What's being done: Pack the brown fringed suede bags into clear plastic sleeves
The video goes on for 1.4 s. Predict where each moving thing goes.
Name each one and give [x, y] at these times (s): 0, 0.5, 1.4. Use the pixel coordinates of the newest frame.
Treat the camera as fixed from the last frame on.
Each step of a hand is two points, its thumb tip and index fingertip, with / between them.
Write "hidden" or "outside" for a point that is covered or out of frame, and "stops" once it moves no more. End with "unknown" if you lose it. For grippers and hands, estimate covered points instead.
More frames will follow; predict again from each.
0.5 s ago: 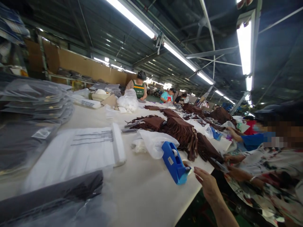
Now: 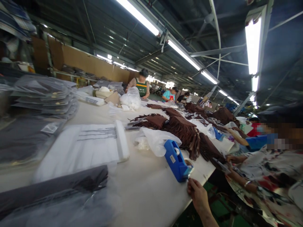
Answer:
right hand: [188, 177]/[188, 180] [44, 212]/[56, 222] [43, 190]/[50, 188]

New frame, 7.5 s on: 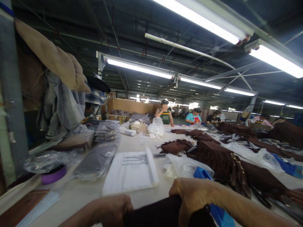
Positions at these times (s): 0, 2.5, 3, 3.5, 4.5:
brown fringed suede bag: [163, 214] [119, 224] [123, 220] [115, 226] outside
left hand: outside outside outside/[151, 216] outside/[140, 217] [74, 209]/[67, 211]

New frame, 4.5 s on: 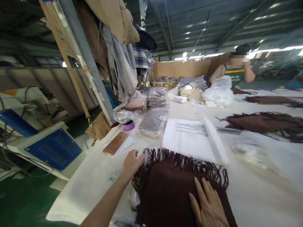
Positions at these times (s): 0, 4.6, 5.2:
brown fringed suede bag: [178, 192] [182, 185] [186, 200]
left hand: [144, 156]/[140, 155] [151, 192]/[159, 174] [168, 183]/[170, 180]

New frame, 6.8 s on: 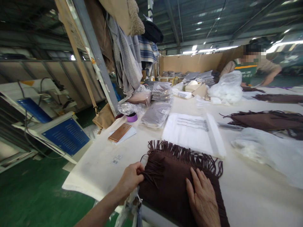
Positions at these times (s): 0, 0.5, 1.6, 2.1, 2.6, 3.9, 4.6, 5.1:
brown fringed suede bag: [179, 185] [179, 184] [177, 179] [176, 177] [180, 176] [179, 173] [183, 150] [181, 145]
left hand: [141, 178]/[143, 175] [151, 183]/[157, 182] [155, 169]/[155, 161] [156, 156]/[156, 151] [154, 155]/[161, 154] [155, 151]/[154, 154] [169, 143]/[175, 152] [177, 156]/[183, 160]
right hand: [189, 188]/[187, 177] [191, 188]/[187, 179] [190, 187]/[188, 176] [187, 185]/[191, 170] [187, 185]/[193, 170] [230, 179]/[227, 182] [201, 152]/[193, 155] [195, 159]/[185, 155]

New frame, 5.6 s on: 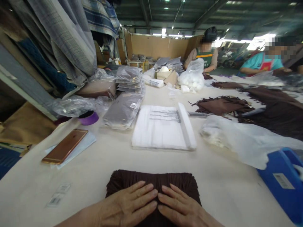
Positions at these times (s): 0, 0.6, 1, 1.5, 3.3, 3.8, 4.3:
brown fringed suede bag: [153, 197] [157, 206] [160, 205] [168, 214] stops
plastic-wrapped bag strap: hidden hidden outside outside [130, 215] [125, 225] outside
left hand: [137, 218]/[163, 205] outside/[163, 200] [116, 195]/[121, 177] outside [123, 214]/[119, 213] [126, 216]/[130, 204] outside
right hand: [172, 218]/[158, 209] outside/[164, 203] outside/[170, 207] unknown

